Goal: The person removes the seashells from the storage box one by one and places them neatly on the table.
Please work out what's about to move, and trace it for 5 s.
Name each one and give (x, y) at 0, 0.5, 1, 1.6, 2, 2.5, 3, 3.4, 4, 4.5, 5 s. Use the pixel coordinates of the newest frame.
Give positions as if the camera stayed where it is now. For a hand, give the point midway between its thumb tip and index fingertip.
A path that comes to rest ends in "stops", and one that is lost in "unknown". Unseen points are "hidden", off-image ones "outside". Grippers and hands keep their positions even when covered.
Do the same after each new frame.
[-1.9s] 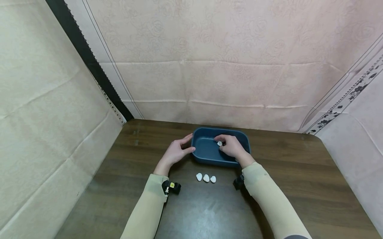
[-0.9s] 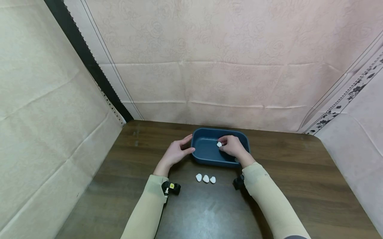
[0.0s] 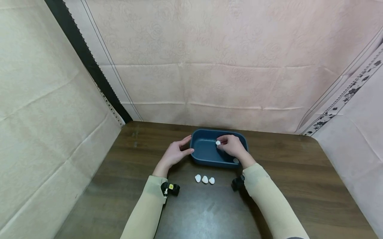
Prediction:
white teardrop-shaped seashell: (218, 143) (220, 142) (225, 152) (226, 165) (222, 177) (219, 181) stops
right hand: (216, 143) (218, 142) (224, 151) (224, 165) (220, 178) (217, 182) (216, 183) (216, 183) (216, 182) (218, 182) (224, 173)

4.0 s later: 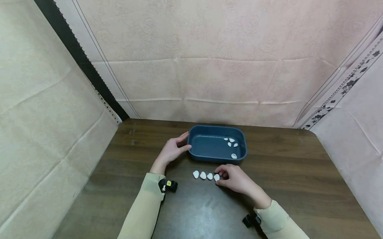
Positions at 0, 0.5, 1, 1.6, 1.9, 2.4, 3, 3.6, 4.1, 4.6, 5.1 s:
white oval seashell: (234, 156) (234, 156) (234, 156) (234, 156) hidden hidden hidden hidden hidden hidden (226, 150)
right hand: (214, 178) (216, 177) (222, 168) (223, 140) (220, 141) (216, 142) (217, 140) (215, 142) (219, 134) (216, 137) (223, 146)

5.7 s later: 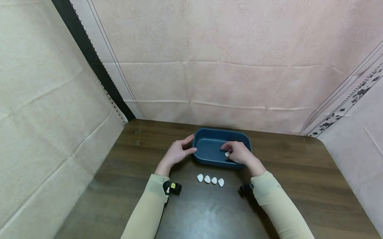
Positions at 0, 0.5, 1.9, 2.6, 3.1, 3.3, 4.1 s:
white oval seashell: (227, 154) (227, 154) (230, 157) (231, 183) (232, 186) (231, 184) (230, 183)
right hand: (223, 152) (223, 152) (226, 157) (226, 184) stops

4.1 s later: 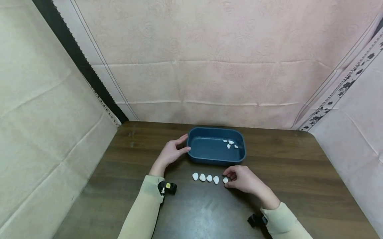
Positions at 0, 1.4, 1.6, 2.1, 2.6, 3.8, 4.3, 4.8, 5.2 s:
white rounded seashell: (231, 142) (231, 142) (231, 142) hidden hidden (224, 140) (225, 140) (232, 153) (236, 167)
right hand: (223, 181) (222, 182) (222, 180) (222, 146) (224, 141) (223, 141) (222, 138) (228, 151) (231, 166)

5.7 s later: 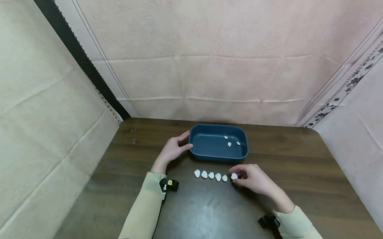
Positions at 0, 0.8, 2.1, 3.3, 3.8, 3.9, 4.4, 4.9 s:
right hand: (230, 177) (228, 180) (229, 181) (228, 149) (225, 141) (225, 141) (223, 140) (222, 140)

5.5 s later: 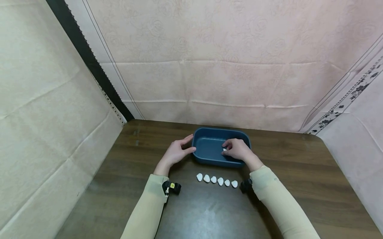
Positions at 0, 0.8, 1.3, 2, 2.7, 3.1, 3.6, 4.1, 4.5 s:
small white seashell: (224, 150) (224, 145) (239, 162) (242, 185) stops
right hand: (221, 150) (222, 147) (236, 162) (238, 187) (238, 187) (238, 187) (239, 186) (240, 159) (229, 144)

